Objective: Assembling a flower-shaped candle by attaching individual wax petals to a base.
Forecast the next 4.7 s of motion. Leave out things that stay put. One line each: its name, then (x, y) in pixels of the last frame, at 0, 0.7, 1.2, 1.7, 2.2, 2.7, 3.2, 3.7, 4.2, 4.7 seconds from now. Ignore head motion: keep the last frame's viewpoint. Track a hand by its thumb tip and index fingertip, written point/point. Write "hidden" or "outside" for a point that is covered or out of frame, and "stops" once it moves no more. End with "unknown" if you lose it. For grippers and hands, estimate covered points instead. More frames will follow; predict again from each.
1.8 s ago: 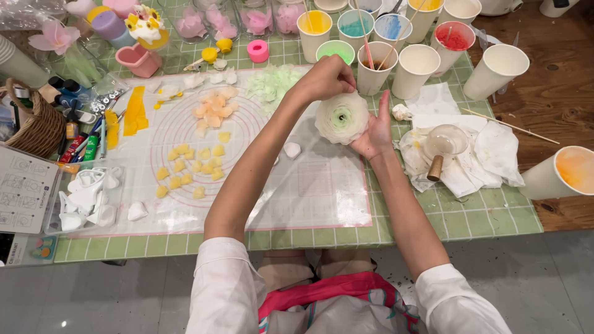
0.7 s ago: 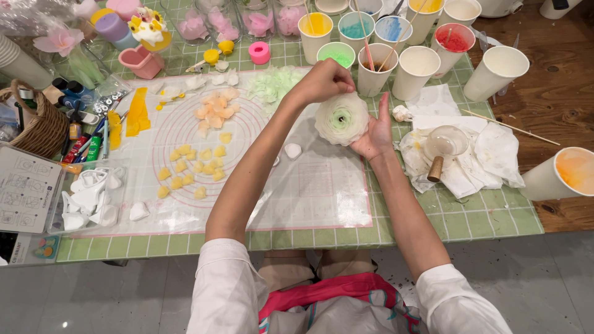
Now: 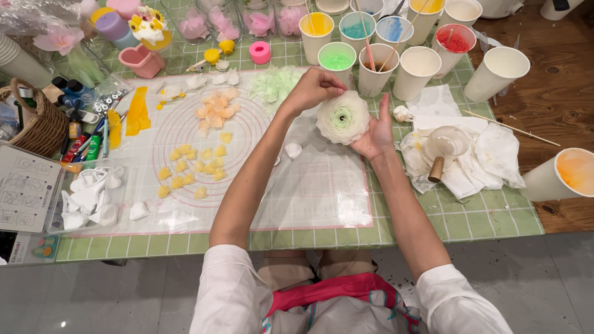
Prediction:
white and green wax flower candle: (343, 118) (343, 117) (344, 116) (354, 111) (364, 106) (365, 104) (367, 109) (363, 105) (372, 111) (352, 129)
left hand: (340, 92)/(344, 90) (338, 81)/(343, 82) (340, 90)/(339, 88) (335, 87)/(336, 82) (348, 111)/(342, 95) (348, 110)/(341, 93) (351, 113)/(345, 97) (349, 111)/(351, 99) (355, 115)/(354, 114) (329, 109)/(334, 106)
right hand: (389, 94)/(340, 97) (390, 94)/(340, 95) (390, 95)/(342, 97) (402, 96)/(355, 91) (410, 102)/(370, 88) (408, 100)/(371, 87) (413, 100)/(374, 86) (415, 97)/(366, 87) (420, 96)/(369, 89) (394, 94)/(339, 107)

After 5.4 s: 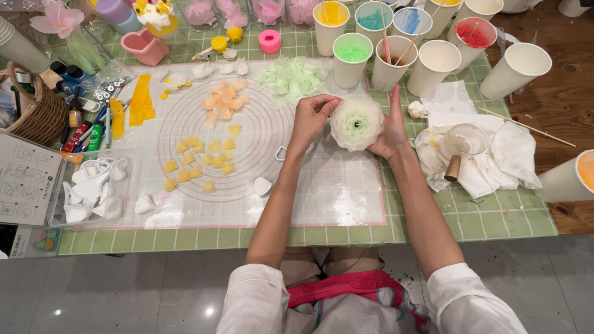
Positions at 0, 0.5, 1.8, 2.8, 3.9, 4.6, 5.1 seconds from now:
white and green wax flower candle: (356, 123) (356, 123) (355, 123) (357, 112) (352, 105) stops
left hand: (336, 102)/(341, 99) (339, 103)/(342, 100) (339, 100)/(339, 98) (331, 93)/(335, 93) (333, 96)/(336, 94) (333, 94)/(336, 92) (340, 99)/(340, 87)
right hand: (400, 87)/(345, 102) (399, 86)/(345, 102) (380, 93)/(349, 98) (391, 90)/(354, 87) (384, 88)/(355, 83) (380, 89)/(356, 82) (388, 88)/(357, 80)

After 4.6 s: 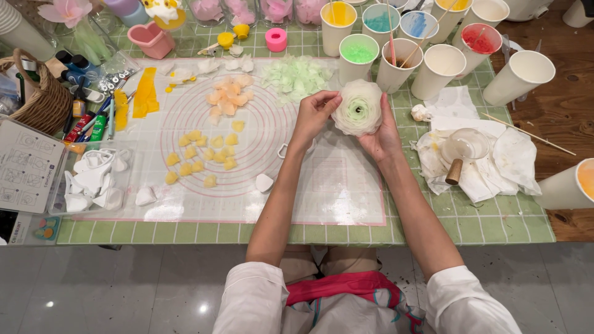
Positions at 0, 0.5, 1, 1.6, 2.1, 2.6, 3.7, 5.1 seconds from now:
white and green wax flower candle: (357, 108) (360, 106) (367, 93) (359, 94) (359, 89) (365, 106) (356, 113) (348, 121)
left hand: (339, 98)/(342, 96) (346, 103)/(346, 92) (342, 94)/(345, 87) (335, 69)/(339, 65) (330, 83)/(340, 78) (351, 81)/(360, 85) (355, 93)/(351, 87) (347, 89)/(350, 94)
right hand: (387, 95)/(362, 87) (394, 94)/(363, 85) (407, 95)/(372, 78) (388, 94)/(366, 77) (391, 94)/(374, 78) (410, 98)/(367, 81) (384, 99)/(361, 90) (396, 99)/(345, 96)

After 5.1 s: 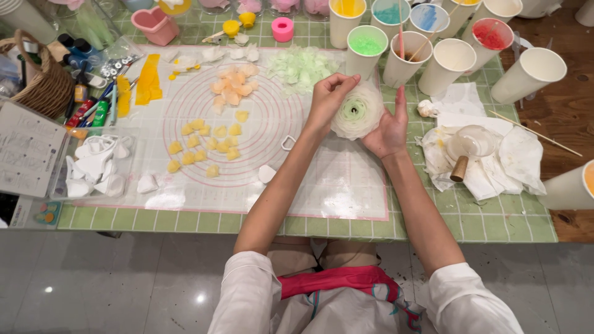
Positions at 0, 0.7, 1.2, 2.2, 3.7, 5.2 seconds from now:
translucent white wax petal: (186, 62) (186, 62) (177, 55) (481, 92) (379, 64) (380, 92)
left hand: (356, 78)/(358, 83) (162, 49)/(162, 47) (183, 65)/(178, 51) (472, 89)/(476, 83) (375, 54)/(378, 51) (372, 88)/(374, 83)
right hand: (405, 88)/(353, 85) (405, 81)/(354, 86) (401, 82)/(357, 94) (400, 96)/(367, 97) (399, 84)/(353, 90) (405, 81)/(354, 90)

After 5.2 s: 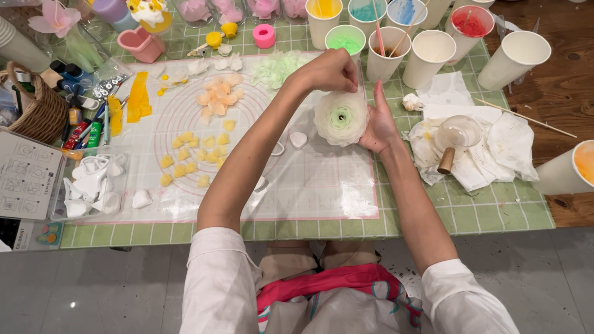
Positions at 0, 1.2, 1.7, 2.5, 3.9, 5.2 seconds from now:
white and green wax flower candle: (342, 118) (342, 118) (341, 118) (347, 111) (356, 104) (365, 99)
translucent white wax petal: (175, 75) (175, 75) (175, 75) (175, 75) (175, 75) (163, 76)
left hand: (351, 91)/(353, 85) (349, 91)/(350, 89) (349, 90)/(351, 86) (348, 63)/(351, 77) (334, 89)/(337, 91) (161, 77)/(157, 77)
right hand: (383, 81)/(334, 93) (382, 82)/(333, 97) (382, 81)/(334, 97) (391, 78)/(338, 87) (394, 77)/(355, 78) (404, 73)/(363, 71)

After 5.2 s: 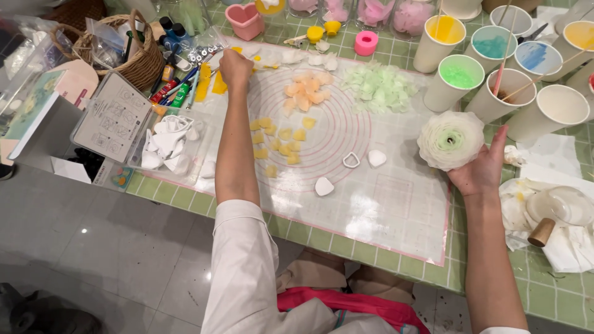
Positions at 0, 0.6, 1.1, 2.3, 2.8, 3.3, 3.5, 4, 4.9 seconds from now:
white and green wax flower candle: (450, 140) (444, 140) (424, 131) (425, 131) (437, 137) stops
translucent white wax petal: (252, 61) (302, 39) outside (591, 150) (476, 107) (470, 116) (470, 116) (471, 118) (474, 121)
left hand: (248, 61)/(244, 60) (286, 37)/(288, 33) (574, 140)/(573, 137) (558, 134)/(557, 130) (451, 95)/(452, 90) (442, 105)/(442, 104) (443, 104)/(444, 103) (442, 104)/(445, 105) (454, 110)/(451, 108)
right hand: (509, 127)/(457, 111) (501, 129)/(450, 117) (474, 134)/(446, 122) (481, 131)/(448, 118) (498, 123)/(442, 112) stops

